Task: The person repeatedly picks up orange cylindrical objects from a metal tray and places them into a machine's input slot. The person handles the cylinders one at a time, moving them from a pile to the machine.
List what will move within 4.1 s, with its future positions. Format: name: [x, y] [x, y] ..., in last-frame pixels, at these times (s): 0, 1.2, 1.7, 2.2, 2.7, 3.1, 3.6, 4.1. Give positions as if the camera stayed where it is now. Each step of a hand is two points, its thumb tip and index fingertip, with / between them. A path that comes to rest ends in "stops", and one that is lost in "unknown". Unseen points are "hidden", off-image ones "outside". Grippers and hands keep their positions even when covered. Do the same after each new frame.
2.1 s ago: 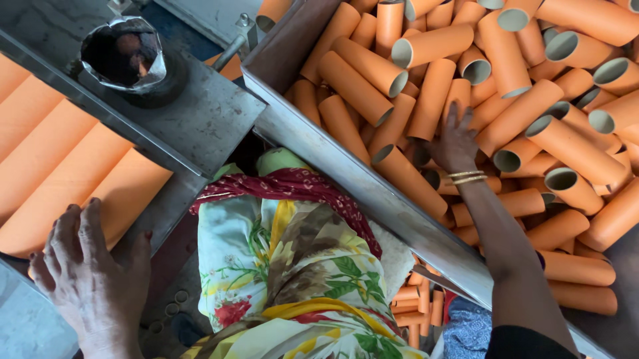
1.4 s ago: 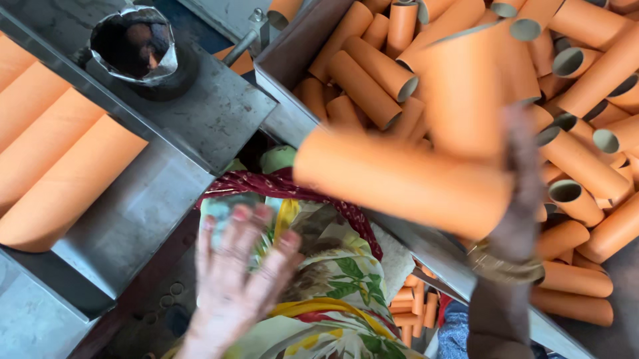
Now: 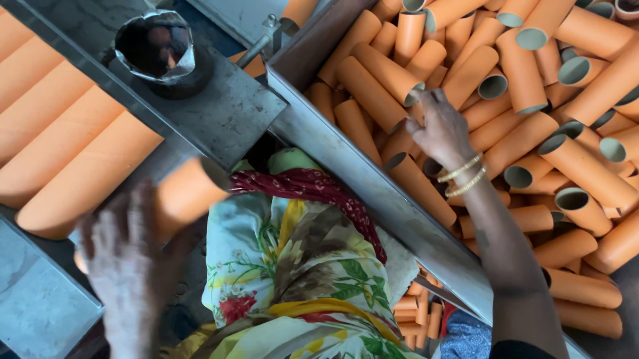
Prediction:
orange cardboard tube: [160, 211] [71, 156] [71, 156] [71, 156] [71, 156] [71, 156] [71, 156] hidden
pair of orange cardboard tubes: [399, 90] [176, 206] [141, 193] [144, 192] [110, 167] stops
orange cardboard tube: hidden hidden [382, 74] [410, 72] [329, 108] [193, 219] [170, 212] [87, 166]
orange cardboard tube: hidden hidden hidden hidden hidden hidden [409, 155] [361, 180]
left hand: [193, 230]/[149, 185] [157, 269]/[93, 230] [184, 231]/[140, 198] [183, 232]/[142, 199] [248, 247]/[191, 198] [213, 247]/[170, 202] [182, 240]/[140, 213] [280, 259]/[256, 224]
right hand: [405, 126]/[410, 98] [243, 174]/[235, 157] [256, 137]/[243, 113] [400, 115]/[407, 96] [381, 137]/[387, 114] [402, 160]/[396, 133] [432, 173]/[427, 136] [403, 241]/[408, 195]

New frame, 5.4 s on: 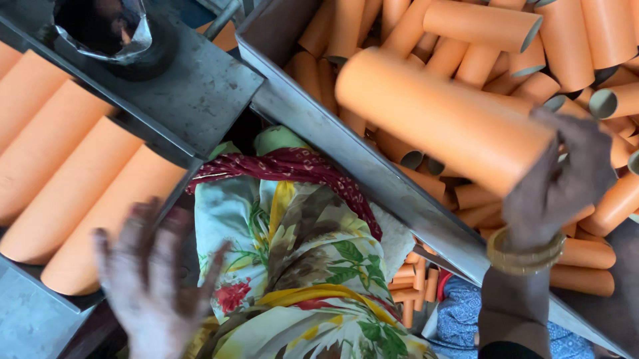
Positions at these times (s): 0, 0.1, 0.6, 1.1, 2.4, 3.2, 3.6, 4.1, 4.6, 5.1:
orange cardboard tube: [444, 120] [376, 197] [200, 214] [150, 204] outside stops
orange cardboard tube: hidden [471, 136] [471, 136] [466, 123] [86, 249] outside stops
orange cardboard tube: hidden [483, 106] [483, 106] [481, 81] [297, 247] [233, 231] [158, 211] [157, 203] [28, 167] [28, 167]
orange cardboard tube: hidden hidden hidden hidden hidden [408, 38] [408, 38] [404, 39] [452, 137] [180, 265]
orange cardboard tube: hidden hidden hidden hidden hidden [446, 65] [446, 65] [445, 27] [465, 90] [289, 262]
left hand: [225, 250]/[175, 219] [275, 259]/[249, 236] [205, 252]/[163, 205] [156, 242]/[114, 223] [166, 237]/[110, 207] [237, 269]/[204, 218] [176, 238]/[124, 205] [170, 232]/[117, 201] [202, 246]/[140, 206] [222, 268]/[194, 220]
right hand: [530, 137]/[526, 127] [473, 183]/[469, 170] [499, 158]/[532, 102] [500, 125]/[500, 113] [377, 212]/[362, 211] [364, 110]/[359, 92] [363, 90]/[366, 65] [396, 88]/[390, 75] [526, 134]/[532, 132] [366, 232]/[364, 226]

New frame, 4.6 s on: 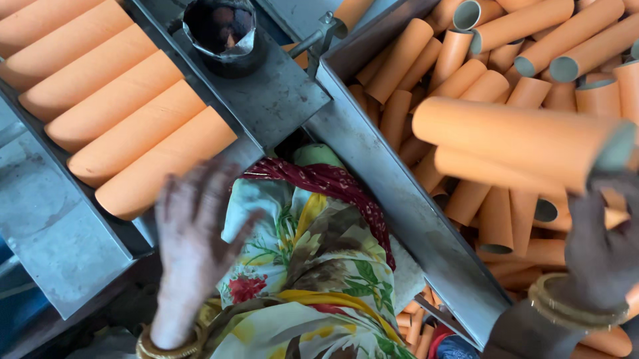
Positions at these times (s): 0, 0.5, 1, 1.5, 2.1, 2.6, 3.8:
orange cardboard tube: [504, 170] [252, 224] [191, 201] [165, 152] stops
orange cardboard tube: [521, 135] [359, 234] [359, 221] [303, 204] [230, 174] [177, 188] [230, 131]
orange cardboard tube: hidden hidden [449, 162] [449, 162] [448, 165] [504, 163] [207, 194]
orange cardboard tube: hidden hidden hidden hidden hidden [490, 193] [341, 226]
left hand: [261, 218]/[231, 169] [268, 245]/[266, 192] [251, 234]/[225, 185] [273, 248]/[265, 190] [226, 204]/[201, 161] [222, 204]/[195, 161] [258, 233]/[231, 188]
right hand: [562, 187]/[568, 186] [407, 239]/[408, 233] [367, 250]/[361, 249] [473, 154]/[467, 131] [466, 180]/[478, 151] [500, 177]/[505, 169] [358, 247]/[350, 245]

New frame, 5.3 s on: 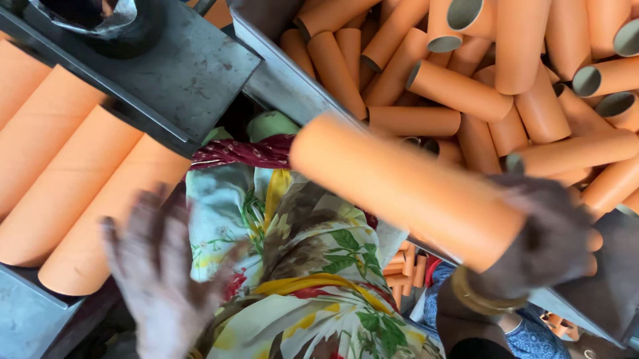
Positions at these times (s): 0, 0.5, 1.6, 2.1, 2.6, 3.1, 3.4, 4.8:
orange cardboard tube: [407, 191] [177, 224] [105, 203] [25, 196] stops
orange cardboard tube: [414, 121] [414, 121] [417, 98] [425, 158] [152, 241] outside stops
orange cardboard tube: hidden hidden [406, 131] [394, 196] [282, 234] [269, 233] [261, 254] outside
left hand: [241, 245]/[186, 204] [203, 244]/[163, 195] [143, 220]/[97, 190] [271, 271]/[236, 236] [186, 260]/[145, 213] [197, 255]/[139, 209] [279, 279]/[254, 211] [242, 272]/[182, 218]
right hand: [504, 201]/[508, 187] [461, 130]/[481, 97] [451, 125]/[457, 111] [429, 202]/[436, 208] [330, 230]/[326, 220] [322, 236]/[310, 235] [314, 243]/[300, 244] [384, 216]/[387, 223]

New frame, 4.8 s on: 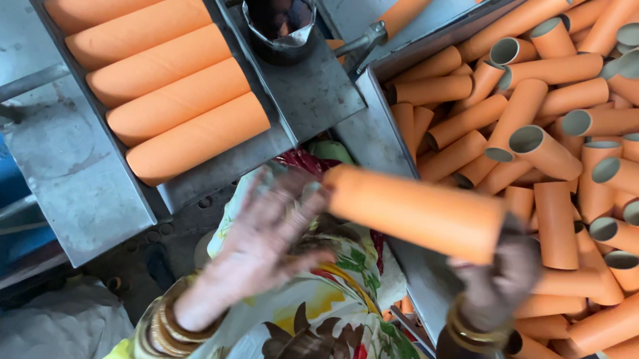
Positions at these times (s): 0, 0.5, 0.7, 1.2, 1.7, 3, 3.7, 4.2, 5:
orange cardboard tube: [414, 212] [241, 183] [228, 175] [215, 157] [213, 113] [213, 113] [213, 113] [213, 113] hidden
orange cardboard tube: hidden hidden hidden hidden [525, 207] [169, 81] stops
orange cardboard tube: hidden hidden hidden hidden [520, 166] [288, 199] [187, 118] stops
orange cardboard tube: hidden hidden hidden hidden hidden hidden [245, 169] [200, 169] [181, 127]
orange cardboard tube: hidden hidden hidden hidden hidden hidden [458, 160] [498, 161] [354, 262]
orange cardboard tube: hidden hidden hidden hidden hidden hidden [483, 138] [468, 195] [337, 298]
left hand: [320, 250]/[316, 186] [251, 210]/[243, 158] [244, 203]/[233, 157] [235, 187]/[217, 143] [338, 247]/[340, 194] [296, 228]/[304, 171] [256, 191]/[244, 144] [261, 192]/[243, 147] [340, 269]/[352, 206]
right hand: [469, 246]/[466, 253] [411, 132]/[427, 107] [397, 132]/[421, 106] [412, 154]/[420, 137] [530, 238]/[547, 233] [457, 181]/[462, 166] [491, 151]/[511, 131] [498, 177]/[509, 166] [416, 264]/[421, 254]

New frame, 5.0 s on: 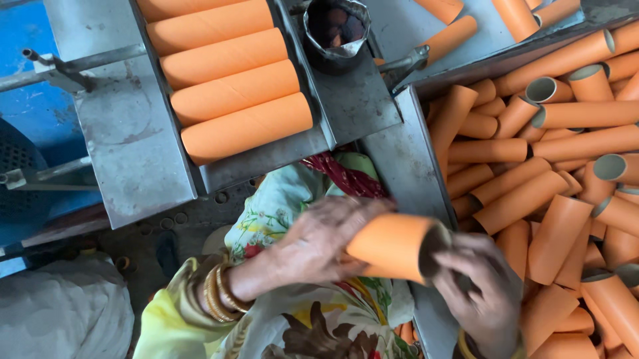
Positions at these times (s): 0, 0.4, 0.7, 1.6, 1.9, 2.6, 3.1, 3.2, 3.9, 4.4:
orange cardboard tube: [394, 244] [258, 147] [294, 103] [294, 103] [294, 103] [294, 103] hidden hidden hidden hidden
orange cardboard tube: [384, 267] [391, 231] [414, 225] [367, 114] [367, 114] [367, 114] [367, 114] [367, 114] hidden hidden
orange cardboard tube: hidden hidden hidden [366, 155] [418, 82] stops
orange cardboard tube: hidden hidden hidden [592, 213] [543, 226] [317, 165] [285, 153] [285, 148] [267, 87] [267, 87]
orange cardboard tube: hidden hidden hidden hidden hidden [514, 244] [582, 249] [587, 239] [335, 191] [293, 157]
left hand: [368, 258]/[391, 198] [272, 166]/[276, 122] [343, 252]/[361, 194] [299, 178]/[295, 127] [357, 250]/[366, 187] [302, 193]/[301, 142] [267, 179]/[262, 137] [269, 177]/[263, 134] [308, 220]/[319, 167] [285, 182]/[281, 137]
right hand: [440, 264]/[448, 253] [416, 237]/[419, 222] [409, 250]/[409, 245] [549, 229]/[614, 213] [475, 243]/[523, 219] [494, 265]/[529, 252] [589, 281]/[627, 280] [596, 289]/outside [481, 218]/[499, 199] [480, 236]/[488, 231]

